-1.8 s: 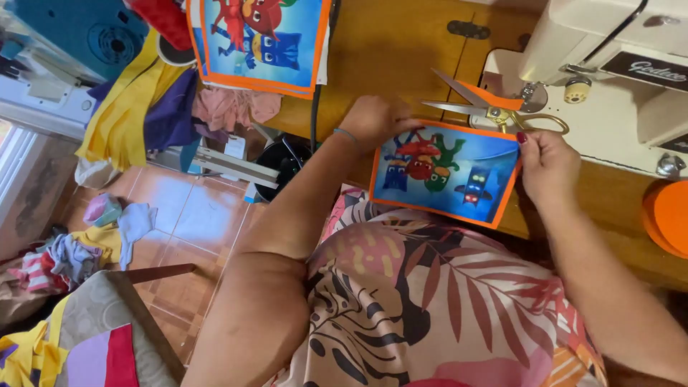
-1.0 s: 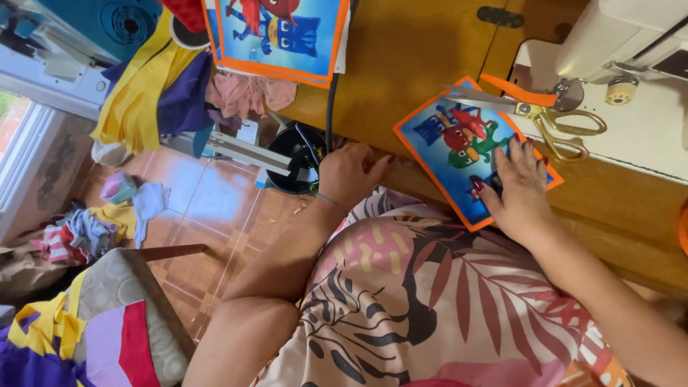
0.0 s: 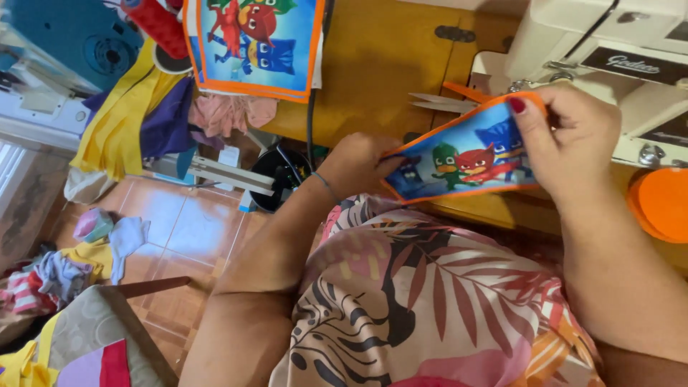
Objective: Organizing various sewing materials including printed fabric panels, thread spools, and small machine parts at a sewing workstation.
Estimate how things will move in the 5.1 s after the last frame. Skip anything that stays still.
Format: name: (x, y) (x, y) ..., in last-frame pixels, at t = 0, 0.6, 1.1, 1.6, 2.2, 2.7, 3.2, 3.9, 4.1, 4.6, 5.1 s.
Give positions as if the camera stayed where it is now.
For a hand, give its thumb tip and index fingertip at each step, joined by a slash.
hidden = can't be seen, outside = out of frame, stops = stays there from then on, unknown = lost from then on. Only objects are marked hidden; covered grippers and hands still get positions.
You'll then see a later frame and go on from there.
small orange-trimmed PJ Masks panel: (468, 153) (460, 159) (417, 162) (408, 157) (409, 163) (413, 160) (411, 164) (410, 163) (409, 159) (411, 155) (404, 125)
gold-handled scissors: (464, 106) (464, 106) (491, 106) (504, 116) outside hidden hidden hidden hidden hidden hidden
orange binding strip scrap: (467, 91) (467, 91) (467, 91) (467, 91) (467, 91) (467, 91) (467, 91) (453, 90) (453, 94) outside (468, 36)
left hand: (401, 161)/(396, 160) (406, 111)/(392, 135) (386, 104)/(371, 121) (378, 100)/(372, 108) (378, 107)/(368, 121) (385, 105)/(378, 111) (379, 109)/(373, 113) (380, 109)/(376, 107) (380, 108)/(375, 107) (379, 98)/(375, 109) (374, 84)/(375, 77)
right hand: (518, 98)/(517, 106) (551, 135)/(541, 148) (499, 145)/(515, 124) (504, 149)/(521, 133) outside outside unknown

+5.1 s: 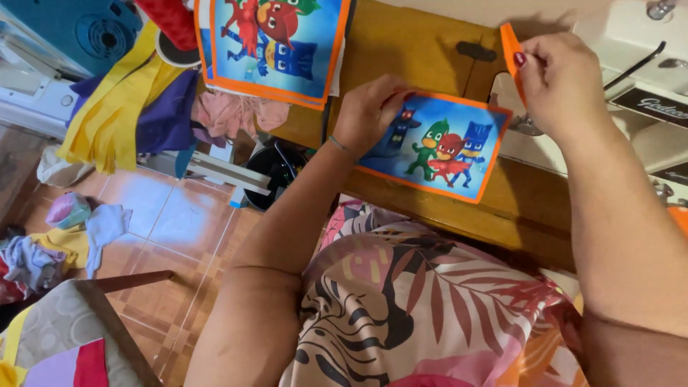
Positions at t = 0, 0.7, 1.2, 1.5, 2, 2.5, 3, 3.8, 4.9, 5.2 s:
small orange-trimmed PJ Masks panel: (435, 145) (529, 77) (416, 150) (409, 150) (403, 149) (405, 151) (407, 150) (410, 152) (409, 150) (412, 145)
orange binding strip scrap: (514, 60) (625, 138) (503, 159) (467, 133) (460, 153) (472, 192) (465, 200) (486, 169) (464, 186) (479, 197)
left hand: (408, 100)/(409, 93) (495, 95)/(494, 91) (425, 188)/(425, 165) (445, 174)/(444, 123) (443, 181)/(444, 123) (441, 184)/(461, 138) (445, 182)/(459, 137) (448, 186)/(447, 122) (451, 181)/(454, 127) (454, 169)/(455, 115)
right hand: (530, 60)/(516, 58) (600, 129)/(591, 125) (504, 160)/(495, 147) (466, 143)/(461, 129) (466, 158)/(460, 149) (480, 200)/(461, 184) (469, 208)/(458, 196) (482, 176)/(471, 165) (467, 188)/(455, 177) (476, 201)/(462, 195)

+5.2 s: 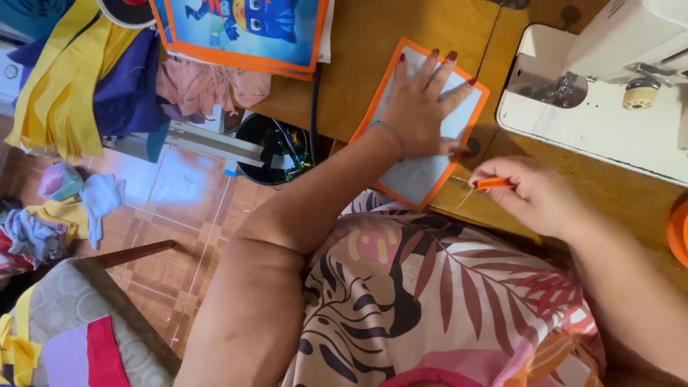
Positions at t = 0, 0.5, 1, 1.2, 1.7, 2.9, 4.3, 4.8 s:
small orange-trimmed PJ Masks panel: (417, 124) (411, 110) (411, 110) (411, 110) (411, 110) (411, 110) (429, 129) (459, 134)
orange binding strip scrap: (493, 184) (482, 127) (445, 87) (392, 137) (296, 149) (248, 147) hidden hidden
left hand: (466, 150)/(470, 83) (465, 136)/(492, 163) (389, 133)/(371, 156) (369, 129)/(381, 141) (291, 151)/(291, 161) (250, 158)/(251, 159) unknown
right hand: (490, 189)/(473, 181) (490, 141)/(474, 131) (456, 112)/(435, 81) (393, 133)/(387, 129) (360, 162)/(349, 141) (415, 164)/(398, 142) (482, 181)/(457, 171) (537, 183)/(499, 149)

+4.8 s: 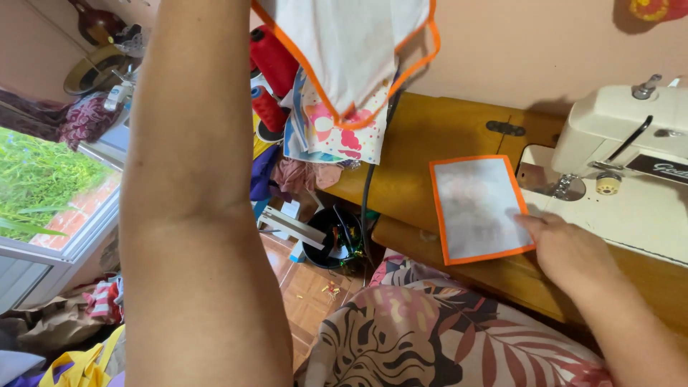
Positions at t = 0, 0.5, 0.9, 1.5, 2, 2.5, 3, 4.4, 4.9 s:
small orange-trimmed PJ Masks panel: (480, 210) (486, 211) (486, 211) (486, 211) (483, 205) (528, 284) (679, 350) (477, 213) (443, 208)
large orange-trimmed PJ Masks panel and bib set: hidden (318, 176) (245, 299) (231, 324) (230, 273) (314, 148) (450, 204) (455, 219) (456, 220)
small white printed fabric piece: hidden (350, 155) (322, 129) (271, 61) (325, 83) hidden hidden hidden hidden
right hand: (540, 240)/(508, 216) (386, 112)/(391, 72) (345, 105)/(342, 104) (338, 79)/(313, 66) (460, 270)/(450, 224) (609, 322)/(597, 310) outside (537, 229)/(534, 193) (422, 166)/(418, 156)

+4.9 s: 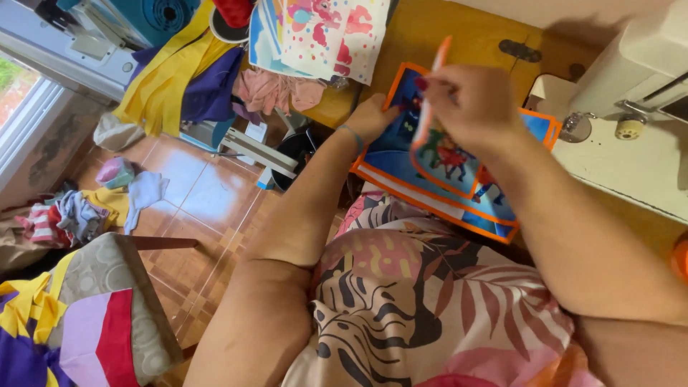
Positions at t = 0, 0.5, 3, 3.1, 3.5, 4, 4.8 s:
small orange-trimmed PJ Masks panel: (443, 145) (438, 135) (64, 327) stops
large orange-trimmed PJ Masks panel and bib set: (457, 161) (466, 156) (64, 319) stops
polka-dot pony fabric panels: (333, 32) (333, 32) (333, 32) (333, 32) (333, 32) outside (318, 1)
left hand: (399, 103)/(391, 114) (394, 77)/(403, 103) (132, 282)/(92, 292) (137, 232)/(105, 231) (269, 44)/(268, 19) outside outside
right hand: (428, 92)/(424, 78) (485, 143)/(506, 116) unknown

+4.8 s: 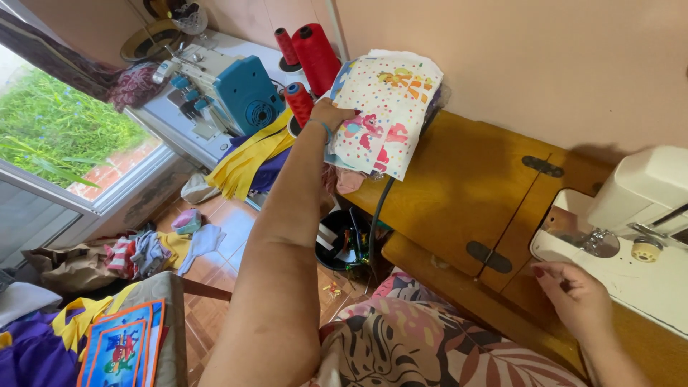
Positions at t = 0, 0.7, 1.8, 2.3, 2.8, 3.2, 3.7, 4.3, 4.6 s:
polka-dot pony fabric panels: (385, 113) (383, 113) (436, 333) (502, 282) (488, 273) (463, 214) (421, 170) (420, 159) (420, 159)
Peppa Pig fabric panels: (340, 82) (340, 82) (340, 82) (340, 82) (340, 82) (340, 82) (340, 82) (372, 84) (379, 69)
left hand: (359, 110)/(336, 106) (357, 115)/(343, 111) (453, 307)/(464, 305) (517, 273)/(507, 256) (473, 241)/(456, 227) (432, 213)/(431, 212) (397, 172)/(395, 156) (357, 81)/(354, 94) (378, 37)/(372, 52)
right hand: (542, 275)/(534, 266) (540, 277)/(533, 268) (525, 354)/(524, 343) (520, 341)/(556, 281) (545, 324)/(554, 287) (519, 183)/(523, 163) (427, 203)/(443, 177) (435, 191)/(435, 176) (461, 183)/(462, 156)

